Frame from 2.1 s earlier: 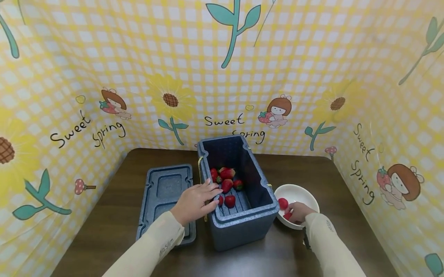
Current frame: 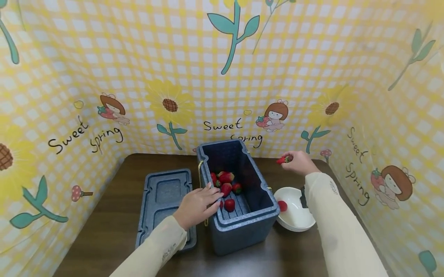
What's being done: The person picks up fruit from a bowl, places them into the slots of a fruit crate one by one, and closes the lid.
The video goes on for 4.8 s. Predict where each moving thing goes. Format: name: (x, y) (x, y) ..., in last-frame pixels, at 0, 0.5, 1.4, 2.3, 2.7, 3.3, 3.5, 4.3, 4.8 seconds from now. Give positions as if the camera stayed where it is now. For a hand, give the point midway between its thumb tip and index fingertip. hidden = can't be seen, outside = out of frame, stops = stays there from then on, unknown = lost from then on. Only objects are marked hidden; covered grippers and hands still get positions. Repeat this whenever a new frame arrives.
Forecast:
small red strawberry: (283, 160) (264, 149) (234, 145) (217, 145) (217, 155) (218, 161) (220, 169) (229, 205) (229, 205)
left hand: (214, 197) (214, 198) (214, 198) (214, 199) (214, 199) (214, 199) (215, 199) (219, 203) (218, 206)
right hand: (274, 161) (256, 151) (227, 146) (210, 147) (209, 156) (211, 165) (214, 163) (277, 163) (277, 191)

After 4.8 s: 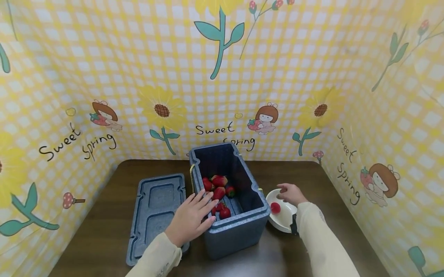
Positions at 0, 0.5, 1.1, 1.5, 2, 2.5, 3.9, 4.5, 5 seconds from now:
plump red strawberry: (275, 208) (273, 208) (273, 205) (273, 198) (280, 182) (276, 172) (241, 147) (215, 140) (212, 143)
right hand: (268, 192) (265, 205) (261, 208) (262, 202) (268, 184) (266, 173) (231, 148) (206, 141) (204, 144)

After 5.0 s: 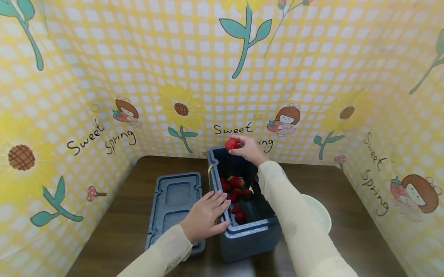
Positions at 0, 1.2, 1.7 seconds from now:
left hand: (223, 211) (212, 198) (134, 180)
right hand: (222, 145) (222, 156) (173, 157)

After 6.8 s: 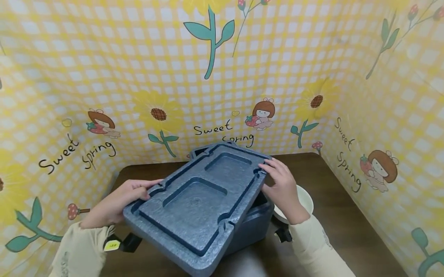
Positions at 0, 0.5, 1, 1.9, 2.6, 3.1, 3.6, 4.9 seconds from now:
blue-gray foam crate lid: (203, 199) (212, 152) (230, 149) (227, 165) (228, 175) (227, 176) (227, 176) (224, 172)
left hand: (152, 189) (159, 157) (196, 172) (193, 178) (196, 186) (195, 190) (196, 189) (227, 192)
right hand: (251, 172) (262, 172) (261, 181) (258, 177) (257, 181) (258, 183) (258, 181) (232, 188)

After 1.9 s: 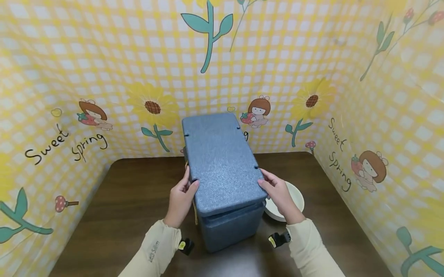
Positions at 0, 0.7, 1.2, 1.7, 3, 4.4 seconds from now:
blue-gray foam crate lid: (221, 162) (222, 171) (221, 172) (221, 172) (218, 169) (222, 173)
left hand: (187, 173) (189, 182) (188, 185) (190, 184) (220, 188) (199, 155)
right hand: (252, 174) (251, 178) (251, 180) (252, 178) (225, 184) (230, 150)

